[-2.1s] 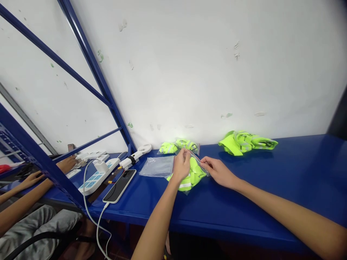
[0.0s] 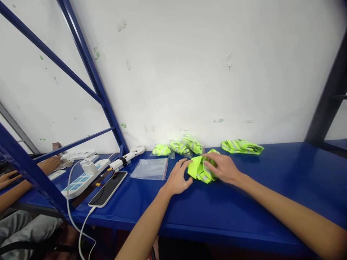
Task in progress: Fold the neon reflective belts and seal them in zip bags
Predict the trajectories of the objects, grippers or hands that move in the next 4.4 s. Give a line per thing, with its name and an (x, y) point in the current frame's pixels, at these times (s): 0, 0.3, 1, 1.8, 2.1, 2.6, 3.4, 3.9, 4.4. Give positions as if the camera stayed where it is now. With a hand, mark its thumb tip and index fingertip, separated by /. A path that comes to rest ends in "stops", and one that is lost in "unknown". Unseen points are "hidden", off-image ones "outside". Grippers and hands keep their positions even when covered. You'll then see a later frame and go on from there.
neon reflective belt: (203, 168) (203, 168) (196, 173) (190, 164) (189, 164) (196, 162) (192, 167) (195, 172) (201, 182)
left hand: (192, 179)/(194, 163) (197, 182)/(194, 161) (177, 157)/(179, 154) (179, 163)/(177, 162) (182, 163)/(182, 163) (198, 180)/(190, 157) (182, 164)/(182, 168) (173, 158)/(177, 154) (169, 152)/(173, 138)
right hand: (205, 162)/(202, 157) (213, 156)/(210, 150) (205, 161)/(206, 165) (208, 170)/(199, 156) (204, 173)/(193, 165) (206, 164)/(210, 166) (222, 149)/(221, 141) (201, 166)/(196, 159) (201, 131)/(195, 134)

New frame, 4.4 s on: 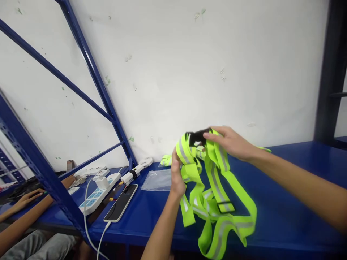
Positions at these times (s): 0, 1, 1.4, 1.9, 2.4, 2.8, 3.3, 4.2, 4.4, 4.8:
neon reflective belt: (211, 188) (212, 204) (211, 204) (215, 206) (219, 206) (223, 206) (226, 208) (223, 206) (221, 204) (224, 204)
left hand: (178, 161)/(180, 148) (204, 169)/(203, 179) (204, 172)/(200, 158) (197, 170)/(196, 165) (203, 175)/(208, 171) (202, 175)/(207, 171) (221, 186)/(217, 176) (204, 170)/(203, 161) (207, 169)/(196, 156) (201, 167)/(203, 161)
right hand: (205, 140)/(201, 143) (213, 168)/(210, 168) (215, 173)/(203, 167) (216, 169)/(209, 164) (218, 161)/(212, 157) (219, 166)/(220, 159) (224, 161)/(217, 159) (214, 166)/(208, 158) (215, 167)/(211, 162) (216, 164)/(210, 166)

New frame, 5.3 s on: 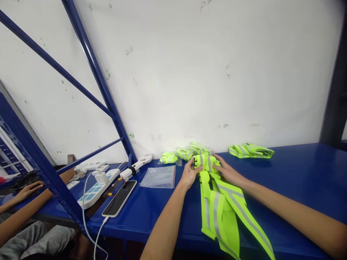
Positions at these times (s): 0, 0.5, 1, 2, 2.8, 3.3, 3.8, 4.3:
neon reflective belt: (218, 195) (218, 188) (222, 184) (216, 167) (218, 168) (217, 172) stops
left hand: (205, 168)/(201, 159) (201, 164)/(202, 155) (200, 159)/(212, 167) (205, 172)/(214, 165) (217, 180)/(217, 167) (217, 182)/(214, 167) (210, 172)/(210, 169) (209, 167)/(209, 173)
right hand: (212, 164)/(212, 155) (213, 166)/(212, 159) (218, 170)/(217, 162) (220, 154)/(213, 155) (217, 161)/(219, 150) (217, 160)/(219, 163) (215, 161)/(217, 168) (214, 170)/(211, 166)

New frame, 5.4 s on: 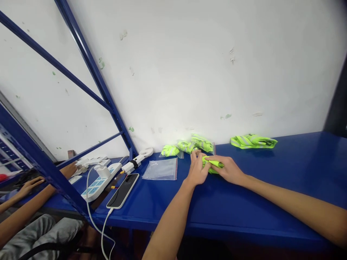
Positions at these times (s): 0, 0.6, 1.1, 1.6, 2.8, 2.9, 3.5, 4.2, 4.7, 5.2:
neon reflective belt: (213, 165) (214, 166) (212, 168) (212, 165) (214, 164) (215, 163) (209, 163) (207, 165) (205, 167) (203, 164)
clear zip bag: (160, 169) (160, 169) (170, 166) (187, 161) (189, 161) (189, 161) (188, 162) (194, 162) (196, 166) (200, 164)
left hand: (210, 163)/(209, 158) (183, 166)/(180, 161) (182, 160)/(185, 159) (208, 173)/(205, 155) (218, 177)/(206, 152) (219, 176)/(207, 151) (211, 170)/(202, 151) (215, 171)/(208, 153) (217, 178)/(212, 154) (205, 174)/(200, 154)
right hand: (209, 165)/(204, 160) (210, 160)/(209, 158) (209, 161)/(206, 159) (209, 157)/(208, 156) (212, 156)/(212, 154) (213, 154)/(214, 153) (209, 162)/(206, 156) (208, 165)/(202, 158) (209, 164)/(206, 158) (216, 158)/(214, 158)

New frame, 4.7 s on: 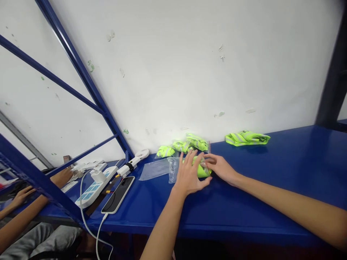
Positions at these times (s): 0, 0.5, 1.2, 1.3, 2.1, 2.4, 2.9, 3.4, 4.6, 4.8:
neon reflective belt: (199, 168) (197, 165) (192, 166) (191, 168) (192, 169) (191, 172) stops
clear zip bag: (188, 168) (193, 165) (194, 166) (194, 167) (196, 167) (195, 171) (195, 170) (193, 172) (193, 169) (193, 169)
left hand: (210, 179)/(205, 154) (199, 175)/(193, 155) (199, 173)/(194, 156) (201, 172)/(198, 158) (201, 152)/(197, 145) (203, 154)/(203, 162) (205, 158)/(203, 163) (200, 157)/(198, 161) (193, 152)/(195, 157) (193, 152)/(195, 158)
right hand: (202, 164)/(200, 158) (209, 158)/(207, 158) (205, 185)/(196, 169) (206, 188)/(197, 175) (208, 157)/(204, 152) (207, 157)/(207, 160) (205, 159)/(209, 159) (204, 159)/(199, 156) (201, 163)/(201, 165) (201, 163)/(202, 165)

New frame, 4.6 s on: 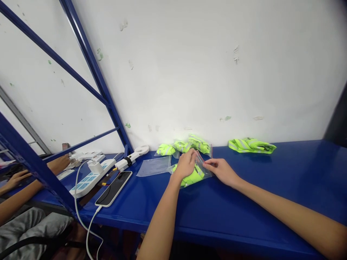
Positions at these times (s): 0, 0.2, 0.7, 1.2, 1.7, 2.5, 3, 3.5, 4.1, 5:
neon reflective belt: (190, 175) (191, 175) (191, 175) (191, 175) (191, 175) (192, 175) (193, 175) (194, 175) (189, 171) (211, 141)
clear zip bag: (194, 170) (194, 171) (194, 170) (194, 170) (194, 170) (195, 171) (194, 173) (196, 172) (191, 166) (215, 139)
left hand: (196, 153)/(197, 159) (196, 153)/(197, 159) (196, 152)/(197, 158) (195, 152)/(196, 158) (195, 152)/(196, 158) (196, 153)/(198, 159) (202, 158)/(202, 160) (202, 156)/(202, 160) (187, 146)/(189, 151) (172, 153)/(173, 151)
right hand: (203, 165)/(203, 168) (203, 165)/(203, 167) (202, 166)/(203, 168) (203, 166)/(204, 168) (202, 166)/(204, 168) (202, 165)/(203, 167) (203, 161)/(202, 164) (202, 160)/(204, 165) (204, 163)/(209, 169) (225, 144)/(224, 145)

